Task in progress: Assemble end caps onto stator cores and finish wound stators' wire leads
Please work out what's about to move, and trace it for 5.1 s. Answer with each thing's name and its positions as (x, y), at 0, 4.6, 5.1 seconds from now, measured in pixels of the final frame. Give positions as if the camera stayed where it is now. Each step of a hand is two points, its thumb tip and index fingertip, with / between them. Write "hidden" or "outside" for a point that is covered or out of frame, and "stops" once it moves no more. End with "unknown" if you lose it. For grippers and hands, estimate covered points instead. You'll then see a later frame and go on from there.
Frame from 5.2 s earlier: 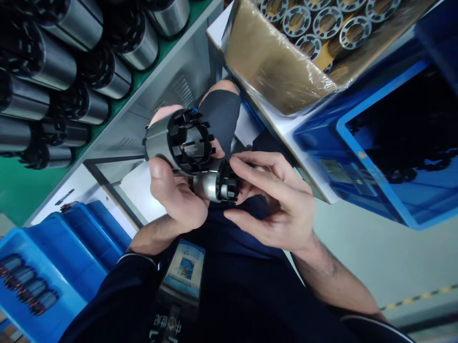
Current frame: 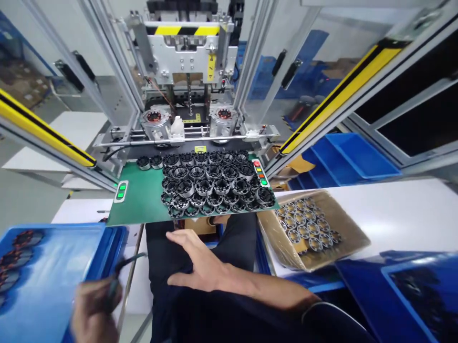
light-blue-handled wire cutters: (114, 281) (236, 221) (193, 242)
right hand: (165, 289)/(165, 235) (220, 225)/(192, 186) (191, 261)/(170, 235)

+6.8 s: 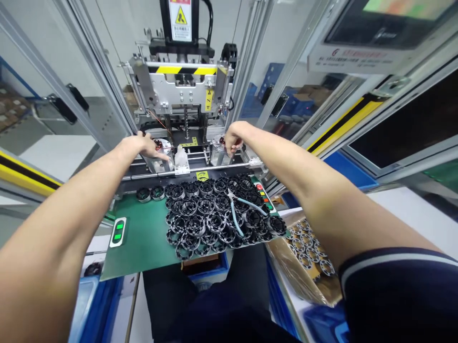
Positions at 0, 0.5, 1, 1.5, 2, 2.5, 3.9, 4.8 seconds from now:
copper-wound stator: (159, 147) (116, 235) (128, 251) stops
copper-wound stator: (228, 143) (158, 195) (148, 233) stops
steel stator core with black end caps: hidden hidden hidden (215, 218) (222, 245) (227, 177) hidden hidden
steel stator core with black end caps: hidden hidden hidden (183, 226) (188, 271) (182, 273) (177, 256) (156, 149)
left hand: (172, 150)/(154, 143) (123, 232)/(105, 231) (133, 258)/(130, 247) (196, 239)/(190, 233) (200, 308)/(187, 309) (180, 289)/(179, 282) (153, 268)/(156, 247) (135, 274)/(127, 276)
right hand: (217, 148)/(222, 146) (170, 206)/(174, 198) unknown

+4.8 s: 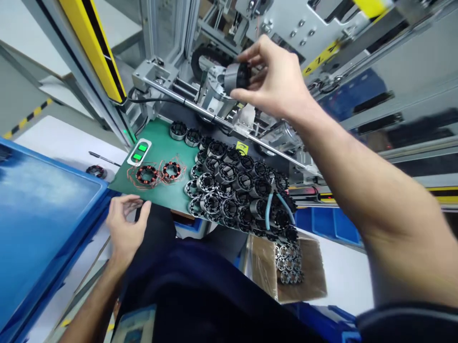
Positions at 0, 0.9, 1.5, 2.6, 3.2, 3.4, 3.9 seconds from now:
copper-wound stator: (147, 175) (144, 184) (140, 192) (117, 206) (176, 288) (183, 285) (193, 281)
steel stator core with black end caps: (237, 78) (230, 77) (223, 83) (229, 82) (229, 82) (229, 82) hidden
left hand: (149, 201)/(139, 199) (160, 183)/(142, 175) (159, 183)/(134, 185) (134, 194)/(115, 187) (175, 288)/(170, 252) unknown
right hand: (228, 100)/(235, 67) (227, 90)/(229, 64) (190, 35)/(196, 46) (338, 84)/(308, 88) (282, 221)/(287, 216) (282, 222)/(287, 216) (283, 262)/(271, 250)

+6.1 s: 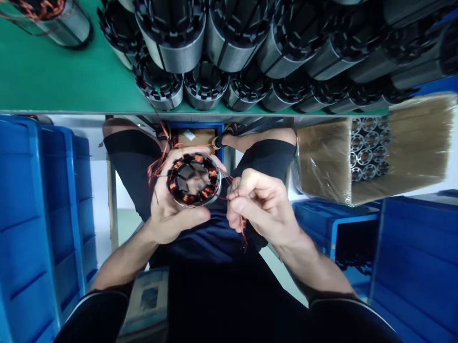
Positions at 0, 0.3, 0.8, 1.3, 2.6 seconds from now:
copper-wound stator: (194, 179) (193, 187) (186, 183) (210, 231) (187, 214)
left hand: (217, 210)/(200, 155) (214, 204)/(218, 165) (208, 193)/(205, 176) (232, 252)/(231, 187) (230, 227)/(197, 186)
right hand: (227, 204)/(235, 203) (218, 225)/(226, 224) (201, 226)/(208, 230) (239, 233)/(233, 211) (248, 243)/(230, 219)

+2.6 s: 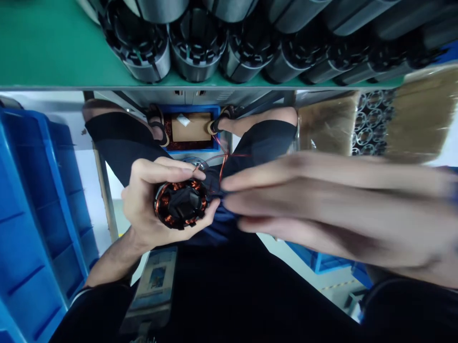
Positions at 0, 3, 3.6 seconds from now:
copper-wound stator: (182, 203) (94, 207) outside
copper-wound stator: outside outside (25, 121)
left hand: (230, 214)/(192, 171) (90, 198)/(121, 184) (3, 228)/outside
right hand: (253, 231)/(232, 207) (175, 166)/(203, 158) outside/(7, 156)

